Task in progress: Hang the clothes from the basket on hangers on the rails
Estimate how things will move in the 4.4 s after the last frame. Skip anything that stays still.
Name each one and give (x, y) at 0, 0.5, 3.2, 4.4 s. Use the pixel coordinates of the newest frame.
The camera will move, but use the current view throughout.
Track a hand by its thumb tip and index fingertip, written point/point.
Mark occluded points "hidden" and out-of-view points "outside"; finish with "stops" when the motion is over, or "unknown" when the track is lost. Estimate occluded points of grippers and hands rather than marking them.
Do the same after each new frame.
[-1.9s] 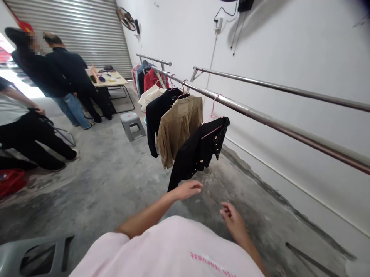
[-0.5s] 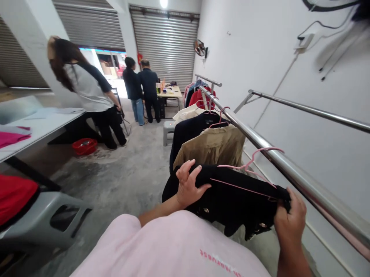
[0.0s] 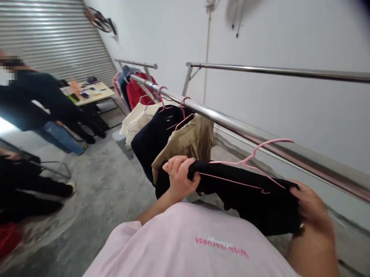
black garment with metal buttons: (243, 196) (224, 203) outside hidden
tan shirt: (188, 142) (188, 142) (188, 142) (191, 154)
left hand: (195, 171)/(192, 161) (184, 186)/(197, 185) (204, 183)/(202, 183) (178, 158)/(179, 156)

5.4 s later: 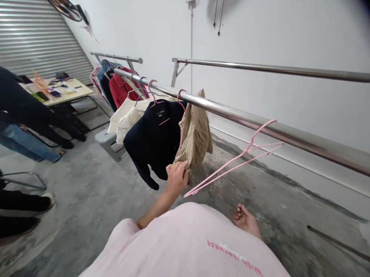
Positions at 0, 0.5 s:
tan shirt: (195, 138) (191, 147)
left hand: (187, 169)/(188, 162) (179, 168)/(168, 153)

